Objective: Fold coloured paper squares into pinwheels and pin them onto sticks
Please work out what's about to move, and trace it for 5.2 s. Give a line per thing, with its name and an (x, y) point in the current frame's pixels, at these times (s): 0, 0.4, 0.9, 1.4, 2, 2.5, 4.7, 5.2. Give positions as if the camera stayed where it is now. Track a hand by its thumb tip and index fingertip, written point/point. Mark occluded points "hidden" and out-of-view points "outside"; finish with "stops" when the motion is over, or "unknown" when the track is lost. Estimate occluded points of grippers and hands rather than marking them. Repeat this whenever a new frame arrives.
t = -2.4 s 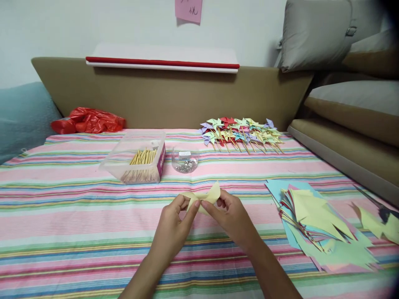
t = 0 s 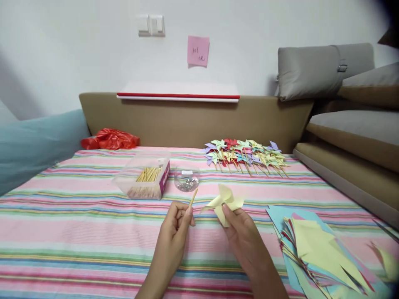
yellow paper pinwheel: (224, 204) (216, 221) (202, 232) (202, 237) (204, 250) (214, 217) (283, 154) (285, 155)
thin wooden stick: (190, 207) (201, 212) (199, 220) (200, 224) (198, 236) (189, 246) (296, 163) (293, 163)
left hand: (192, 208)/(192, 218) (203, 218)/(200, 220) (202, 226)/(195, 236) (203, 232)/(197, 233) (200, 244)/(198, 237) (203, 240)/(205, 241) unknown
right hand: (224, 205)/(217, 202) (215, 220)/(214, 219) (207, 227)/(203, 227) (207, 229)/(203, 230) (206, 237)/(206, 238) (212, 215)/(219, 205) (294, 167)/(300, 166) (298, 169)/(303, 169)

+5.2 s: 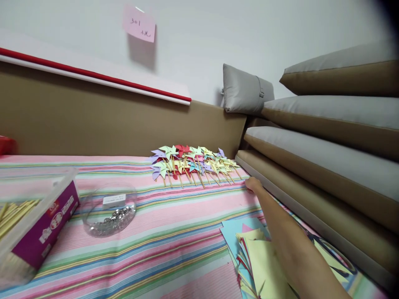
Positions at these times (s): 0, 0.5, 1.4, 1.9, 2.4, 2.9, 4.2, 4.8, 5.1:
yellow slit paper square: (268, 266) (268, 266) (268, 266) (268, 266) (271, 268) (281, 221) outside outside outside
right hand: (241, 178)/(244, 178) (285, 273)/(274, 249) (277, 298)/(263, 274) (284, 290)/(266, 271) (292, 264)/(283, 253) (299, 227)/(283, 203) outside outside outside

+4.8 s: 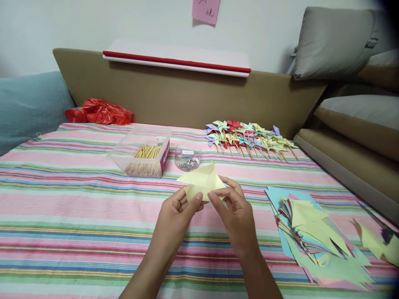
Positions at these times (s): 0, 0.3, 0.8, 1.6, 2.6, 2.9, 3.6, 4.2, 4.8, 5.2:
yellow slit paper square: (203, 183) (201, 184) (203, 185) (212, 203) (209, 190) (199, 186) (200, 186) (203, 188) stops
left hand: (205, 193)/(205, 189) (205, 193)/(204, 186) (206, 194)/(202, 190) (208, 206)/(204, 190) (208, 193)/(207, 197) (196, 186)/(196, 193) (198, 188)/(196, 196) (203, 191)/(201, 201) (205, 192)/(204, 198) (206, 193)/(204, 200)
right hand: (212, 194)/(210, 196) (210, 194)/(209, 196) (211, 194)/(225, 179) (215, 201)/(209, 197) (210, 193)/(206, 184) (219, 192)/(218, 184) (207, 197)/(205, 198) (208, 196)/(210, 202) (208, 196)/(212, 204) (209, 197)/(213, 204)

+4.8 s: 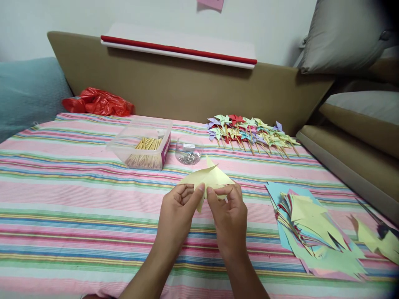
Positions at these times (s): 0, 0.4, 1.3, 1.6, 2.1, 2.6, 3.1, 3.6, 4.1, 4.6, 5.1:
yellow slit paper square: (206, 181) (206, 181) (205, 181) (196, 176) (206, 187) (209, 192) (214, 181) (200, 178) (195, 176) (203, 182) (204, 182)
left hand: (206, 184)/(206, 190) (208, 185)/(205, 192) (208, 185)/(202, 196) (197, 178)/(198, 184) (204, 188)/(196, 202) (206, 192)/(203, 200) (212, 187)/(211, 187) (197, 177)/(198, 186) (193, 176)/(192, 187) (207, 182)/(198, 197) (208, 184)/(202, 199)
right hand: (210, 188)/(213, 196) (210, 189)/(214, 197) (209, 190)/(212, 197) (199, 195)/(202, 193) (214, 188)/(210, 180) (210, 193)/(207, 183) (214, 184)/(211, 178) (227, 183)/(223, 178) (209, 199)/(204, 199) (212, 190)/(211, 191) (209, 190)/(211, 193)

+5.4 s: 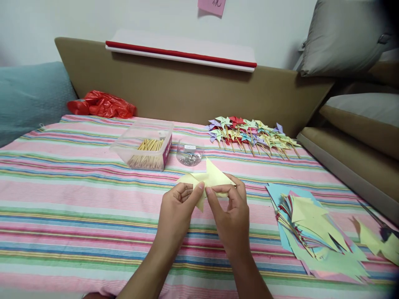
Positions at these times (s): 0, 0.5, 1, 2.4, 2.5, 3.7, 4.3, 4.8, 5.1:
yellow slit paper square: (204, 182) (204, 182) (205, 182) (199, 181) (199, 181) (213, 185) (205, 181) (193, 178) (194, 178)
left hand: (208, 183)/(203, 197) (208, 183)/(204, 195) (207, 183)/(204, 195) (199, 180)/(196, 193) (199, 180)/(195, 193) (218, 191)/(215, 182) (204, 182)/(204, 190) (193, 177)/(192, 187) (195, 177)/(192, 190)
right hand: (210, 190)/(211, 192) (211, 189)/(212, 192) (211, 189)/(212, 191) (204, 196)/(204, 197) (205, 198)/(215, 184) (217, 185)/(211, 179) (220, 184)/(214, 180) (207, 200)/(202, 197) (208, 197)/(205, 197)

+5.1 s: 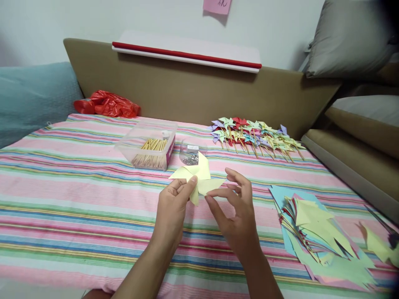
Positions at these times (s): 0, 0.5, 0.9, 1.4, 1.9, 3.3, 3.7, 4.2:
yellow slit paper square: (197, 178) (205, 181) (206, 181) (207, 181) (208, 182) (196, 204) (193, 201) (192, 202)
left hand: (199, 177)/(196, 190) (210, 182)/(205, 194) (210, 183)/(204, 195) (211, 183)/(205, 194) (213, 185)/(207, 193) (184, 208)/(189, 218) (180, 208)/(188, 212) (178, 211)/(186, 214)
right hand: (211, 197)/(208, 197) (216, 190)/(216, 191) (215, 191)/(215, 191) (215, 190)/(214, 192) (214, 190)/(215, 193) (220, 169)/(217, 171) (191, 153)/(194, 153) (192, 157)/(194, 152)

